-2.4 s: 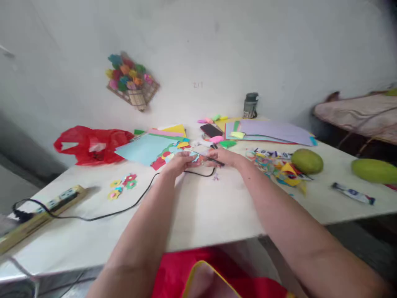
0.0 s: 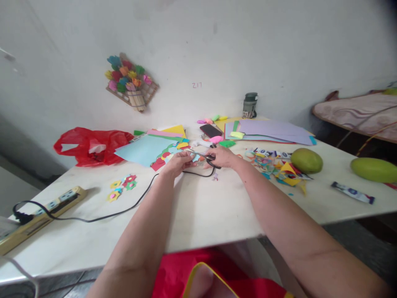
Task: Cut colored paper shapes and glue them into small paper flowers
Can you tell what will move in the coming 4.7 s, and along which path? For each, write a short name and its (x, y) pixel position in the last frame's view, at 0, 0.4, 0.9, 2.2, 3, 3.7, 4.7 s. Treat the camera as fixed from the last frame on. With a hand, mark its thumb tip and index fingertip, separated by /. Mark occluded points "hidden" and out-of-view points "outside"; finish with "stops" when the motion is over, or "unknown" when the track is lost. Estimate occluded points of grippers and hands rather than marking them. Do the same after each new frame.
right hand: (204, 168)/(206, 160) (203, 165)/(204, 163) (202, 161)/(203, 164) (201, 164)/(205, 164) (202, 163)/(208, 164) (206, 162)/(214, 164) (206, 164)/(213, 165)

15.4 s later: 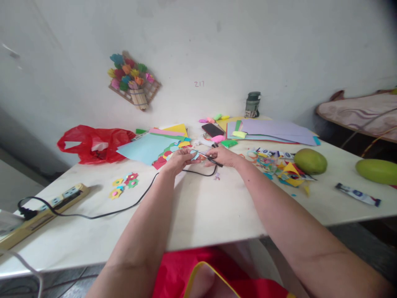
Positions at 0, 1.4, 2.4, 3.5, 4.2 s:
black-handled scissors: (208, 157) (210, 157) (208, 156) (208, 156) (212, 142)
right hand: (204, 166)/(204, 161) (204, 164)/(206, 164) (205, 162)/(203, 162) (203, 163)/(206, 162) (205, 155)/(207, 148)

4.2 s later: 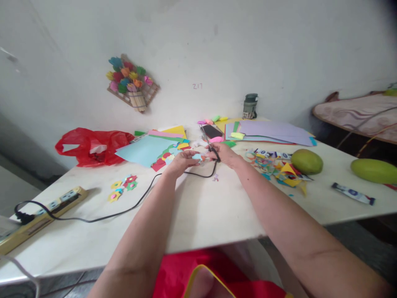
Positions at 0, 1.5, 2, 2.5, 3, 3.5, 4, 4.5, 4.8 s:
black-handled scissors: (210, 144) (209, 155) (209, 157) stops
right hand: (204, 157)/(206, 150) (205, 159)/(211, 162) (206, 162)/(214, 165) (207, 165)/(212, 166) stops

